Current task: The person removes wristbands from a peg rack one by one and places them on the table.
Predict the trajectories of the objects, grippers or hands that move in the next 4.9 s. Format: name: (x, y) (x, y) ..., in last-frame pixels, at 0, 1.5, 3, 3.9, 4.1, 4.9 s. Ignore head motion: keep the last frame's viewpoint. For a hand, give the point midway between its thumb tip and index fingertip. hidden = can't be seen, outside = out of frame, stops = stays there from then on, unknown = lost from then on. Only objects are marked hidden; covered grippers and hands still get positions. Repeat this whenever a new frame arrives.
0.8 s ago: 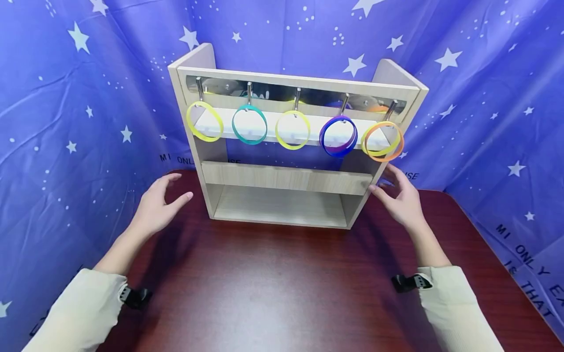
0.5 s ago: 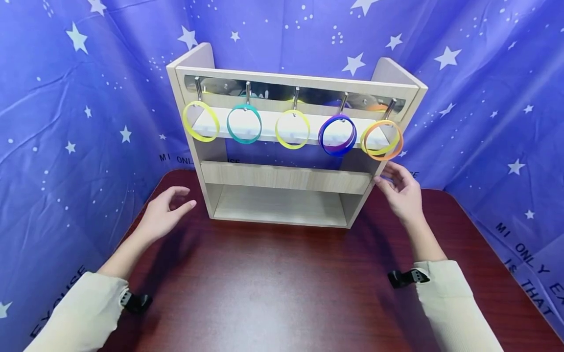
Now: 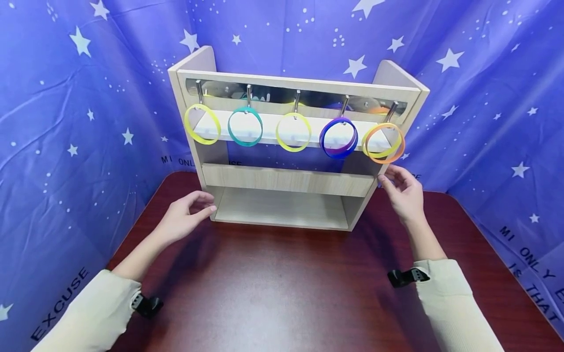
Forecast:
orange wristband: (385, 144) (385, 144) (392, 145) (373, 178) (358, 186) (328, 224)
left hand: (216, 204) (341, 181) (387, 155) (367, 173) (352, 180) (325, 220)

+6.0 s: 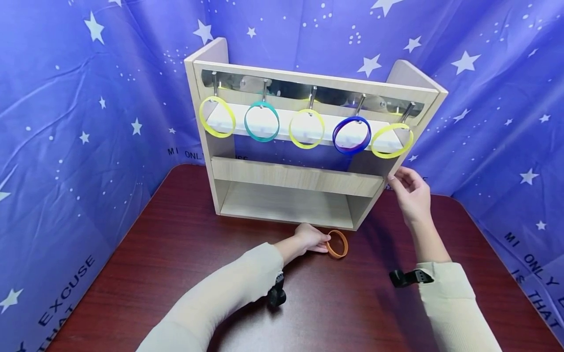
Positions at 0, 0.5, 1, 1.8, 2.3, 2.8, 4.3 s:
left hand: (334, 240) (335, 239) (335, 241) (333, 227) (351, 208) (363, 192) (392, 163)

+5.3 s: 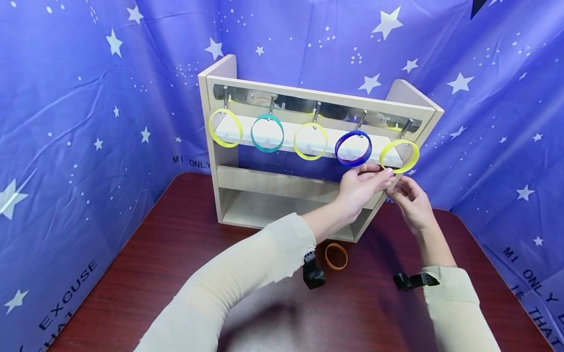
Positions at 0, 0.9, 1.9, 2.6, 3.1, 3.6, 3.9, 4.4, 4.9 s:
yellow wristband: (399, 156) (413, 159) (387, 196) (352, 219) (335, 238) (319, 253) (314, 251) (309, 249) (310, 249)
left hand: (393, 170) (404, 164) (376, 195) (344, 217) (329, 236) (314, 252) (309, 251) (305, 248) (303, 247)

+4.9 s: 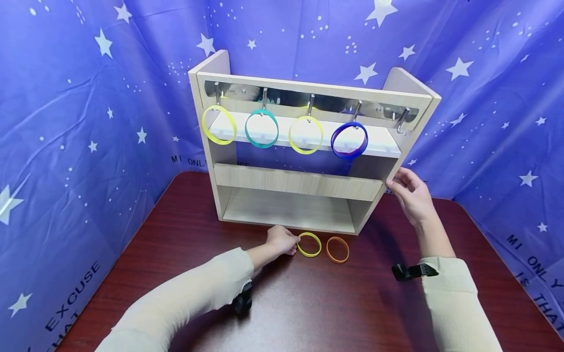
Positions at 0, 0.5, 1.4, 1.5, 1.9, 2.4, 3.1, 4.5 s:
dark blue wristband: (349, 141) (349, 141) (349, 141) (349, 141) (349, 141) (357, 141) (358, 143) (330, 194)
left hand: (304, 243) (314, 226) (341, 165) (342, 162) (345, 157) (352, 154) (353, 150) (322, 195)

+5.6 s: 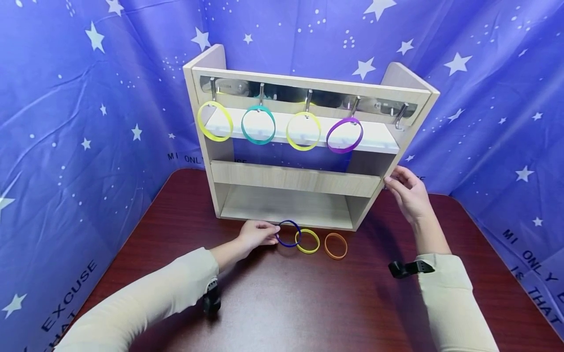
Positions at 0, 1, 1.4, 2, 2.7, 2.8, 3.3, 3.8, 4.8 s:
purple wristband: (345, 135) (345, 135) (345, 135) (345, 135) (345, 135) (345, 135) (345, 135) (355, 139) (356, 140)
left hand: (283, 231) (276, 235) (273, 231) (289, 210) (329, 169) (334, 165) (339, 157) (351, 151) (345, 148)

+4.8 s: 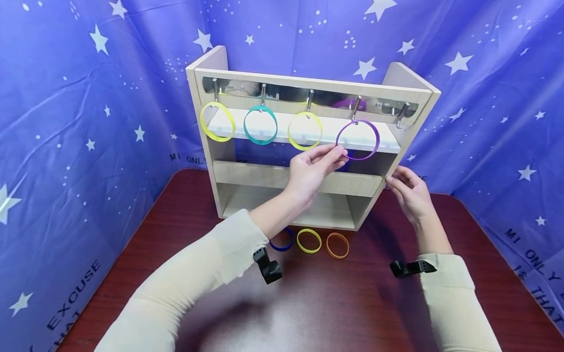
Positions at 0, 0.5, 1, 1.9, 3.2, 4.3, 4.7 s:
purple wristband: (358, 140) (350, 160) (322, 186) (271, 197) (255, 234) stops
left hand: (346, 147) (336, 155) (311, 183) (261, 201) (248, 236) (246, 234) (252, 210)

